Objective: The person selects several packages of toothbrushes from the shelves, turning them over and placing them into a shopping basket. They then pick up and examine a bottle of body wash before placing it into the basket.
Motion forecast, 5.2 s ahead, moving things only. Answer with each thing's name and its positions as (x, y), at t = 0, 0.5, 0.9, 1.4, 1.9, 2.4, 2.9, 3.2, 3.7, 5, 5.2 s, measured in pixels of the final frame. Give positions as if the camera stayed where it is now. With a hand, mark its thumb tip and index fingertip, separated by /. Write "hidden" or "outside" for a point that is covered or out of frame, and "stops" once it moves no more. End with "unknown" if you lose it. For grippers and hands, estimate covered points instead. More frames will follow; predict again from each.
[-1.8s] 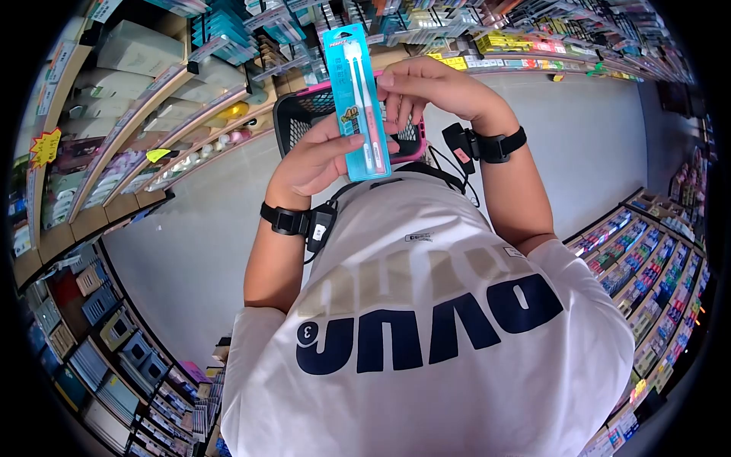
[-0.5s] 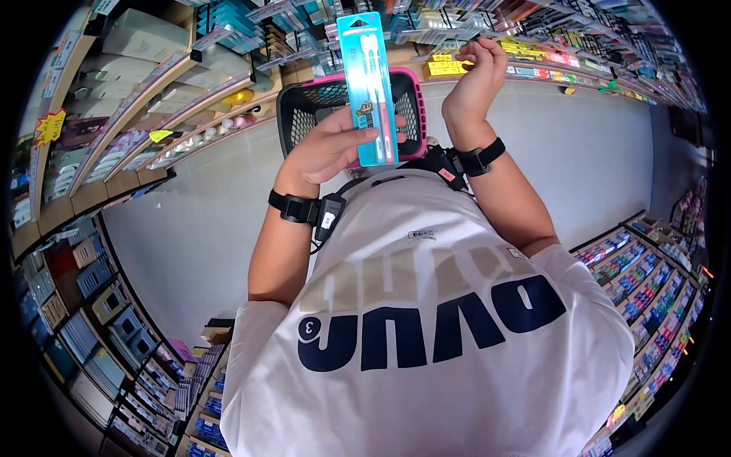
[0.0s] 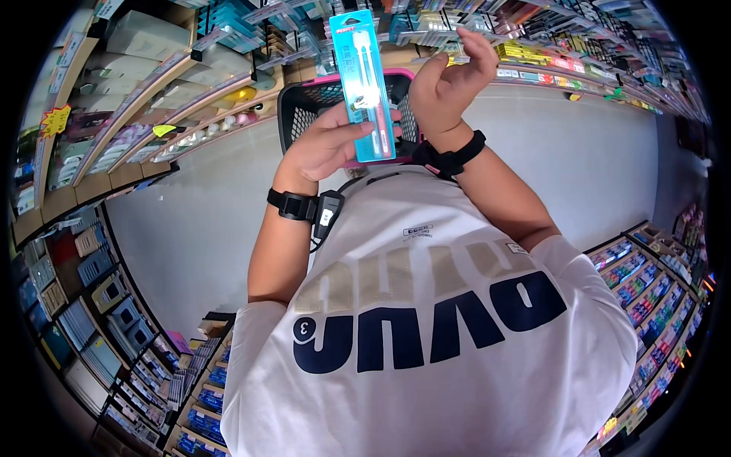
turquoise twin toothbrush pack: (362, 87) (325, 82) (331, 94) hidden hidden hidden hidden hidden hidden hidden hidden
turquoise twin toothbrush pack: hidden hidden hidden hidden hidden hidden hidden outside (344, 0) (467, 72) (500, 74)
left hand: (371, 124)/(387, 102) (327, 119)/(350, 99) (335, 126)/(343, 111) (285, 116)/(294, 105) (285, 62)/(291, 52) (354, 42)/(358, 38) (319, 65)/(322, 59) (306, 69)/(311, 62) (310, 60)/(323, 55) (430, 54)/(431, 51) (464, 53)/(464, 52)
right hand: (437, 55)/(462, 42) (349, 70)/(350, 54) (333, 89)/(341, 100) (383, 89)/(398, 58) (415, 29)/(443, 25) outside outside outside (346, 8)/(350, 7) (499, 99)/(489, 89) (530, 88)/(521, 84)

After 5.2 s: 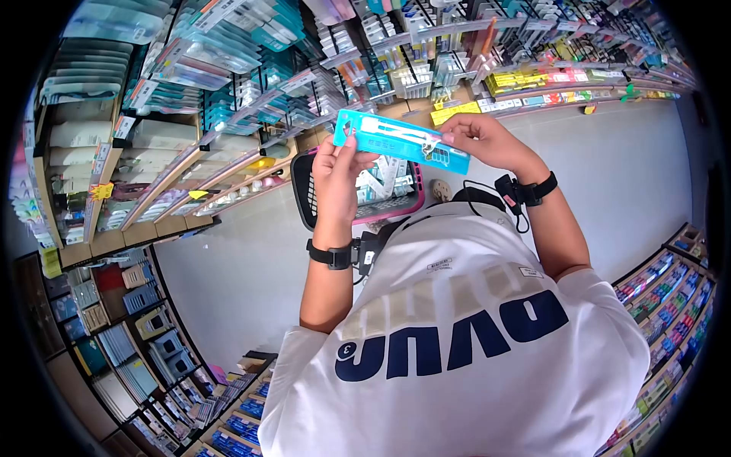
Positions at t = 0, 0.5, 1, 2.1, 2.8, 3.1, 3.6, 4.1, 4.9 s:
turquoise twin toothbrush pack: (401, 141) (389, 148) (355, 146) (249, 227) (270, 189) (287, 167) (267, 158) (236, 184) (265, 175)
left hand: (348, 138)/(354, 135) (331, 148)/(339, 142) (364, 150)/(360, 138) (246, 238)/(253, 220) (273, 209)/(270, 187) (287, 182)/(282, 176) (269, 172)/(265, 173) (239, 194)/(237, 186) (267, 188)/(260, 188)
right hand: (447, 140)/(439, 138) (436, 147)/(422, 143) (395, 157)/(382, 149) (271, 249)/(255, 213) (296, 204)/(297, 192) (312, 181)/(315, 170) (291, 165)/(293, 156) (248, 196)/(248, 186) (281, 188)/(285, 173)

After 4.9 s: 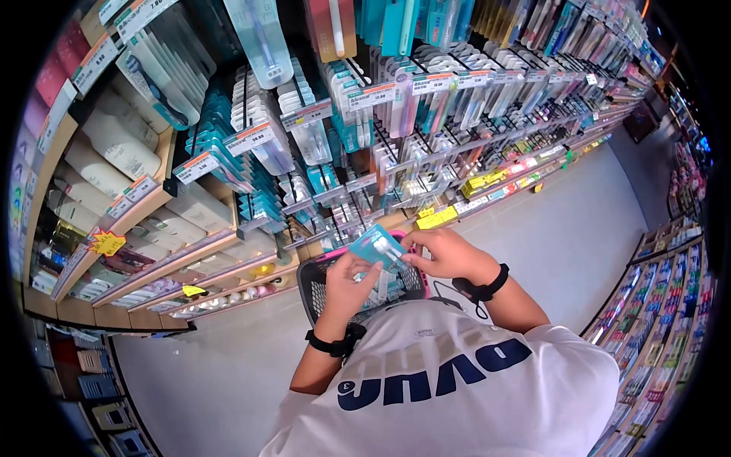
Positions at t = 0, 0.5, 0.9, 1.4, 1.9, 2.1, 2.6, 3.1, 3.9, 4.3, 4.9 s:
turquoise twin toothbrush pack: (383, 251) (385, 259) (377, 267) (372, 270) hidden hidden hidden hidden hidden hidden hidden
left hand: (378, 265)/(368, 266) (382, 261)/(381, 265) (371, 265)/(373, 266) (365, 264)/(369, 264) (334, 278)/(339, 275) (306, 272)/(310, 268) (293, 282)/(293, 282) (308, 300)/(307, 301) (328, 257)/(329, 252) (343, 266)/(348, 262) (376, 271)/(379, 265)
right hand: (409, 259)/(409, 247) (401, 260)/(395, 256) (383, 268)/(376, 266) (375, 271)/(373, 267) (418, 265)/(415, 262) (414, 237)/(411, 238) (371, 216)/(364, 218) (362, 254)/(354, 255) (379, 288)/(375, 287) (387, 291)/(386, 286) (426, 259)/(421, 255)

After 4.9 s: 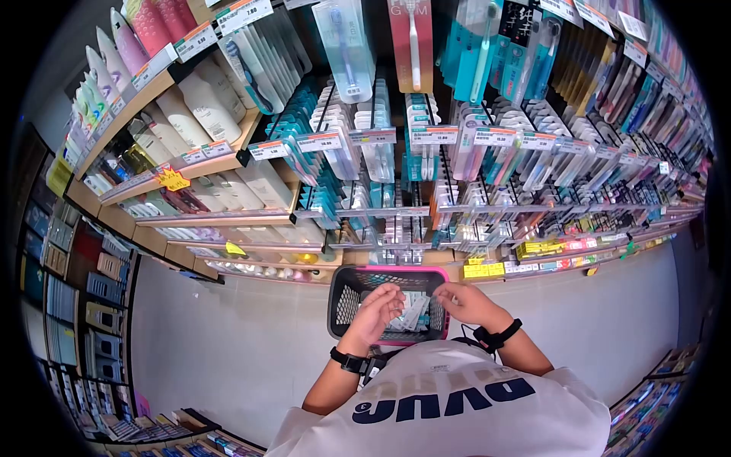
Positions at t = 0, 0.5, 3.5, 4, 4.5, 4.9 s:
left hand: (391, 293)/(396, 289) (409, 291)/(412, 288) (107, 380)/(111, 361) unknown
right hand: (441, 300)/(438, 295) (449, 309)/(444, 302) (363, 296)/(363, 285) unknown

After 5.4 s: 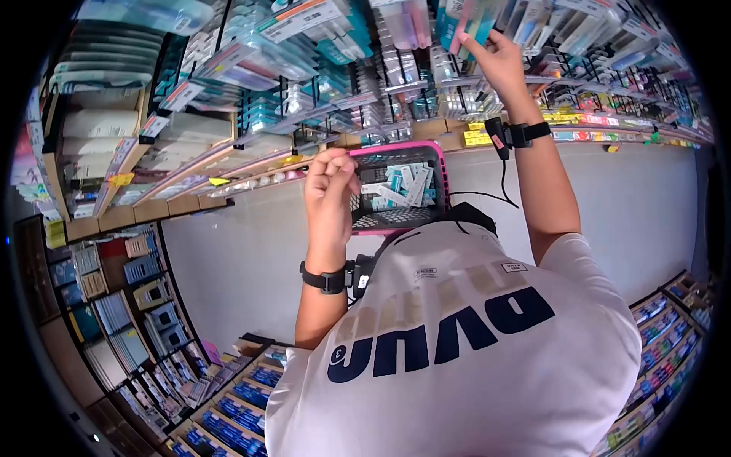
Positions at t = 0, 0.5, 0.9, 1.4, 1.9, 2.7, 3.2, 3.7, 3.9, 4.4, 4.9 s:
pink and green toothbrush pack: (468, 19) (478, 31) (483, 46) (464, 24) stops
orange and white toothbrush pack: hidden hidden hidden hidden hidden (398, 110) (405, 140) (406, 134) (405, 120) (415, 121) hidden
left hand: (350, 166)/(346, 152) (332, 175)/(335, 173) (291, 167)/(302, 173) (332, 155)/(337, 163) (373, 138)/(377, 145) (352, 149)/(355, 150) (393, 151)/(405, 145) (396, 152)/(403, 146) (398, 138)/(403, 134) (401, 127)/(406, 125) (381, 193)/(387, 188)
right hand: (463, 37)/(468, 36) (464, 69)/(462, 67) (464, 97)/(465, 94) (462, 165)/(464, 152) (465, 149)/(458, 139) (400, 101)/(401, 106) (405, 122)/(403, 126) (409, 122)/(404, 117) (409, 112)/(405, 107) (410, 99)/(409, 99) (441, 155)/(441, 156)

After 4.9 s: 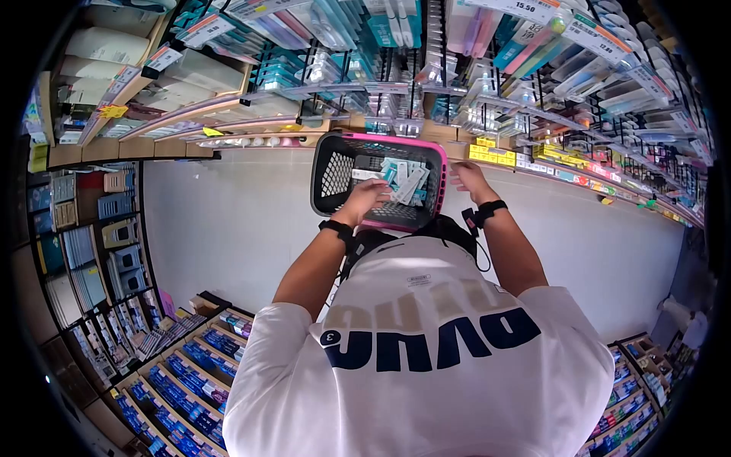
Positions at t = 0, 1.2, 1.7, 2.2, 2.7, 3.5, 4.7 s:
left hand: (382, 187)/(389, 183) (207, 200)/(209, 202) (210, 222)/(212, 221) (252, 190)/(257, 189) (267, 175)/(271, 172) (192, 152)/(195, 166) (209, 193)/(213, 196)
right hand: (451, 165)/(450, 165) (390, 192)/(390, 190) (357, 183)/(358, 181) (414, 192)/(411, 190) (411, 164)/(407, 160) (310, 86)/(314, 73) (200, 120)/(188, 116)

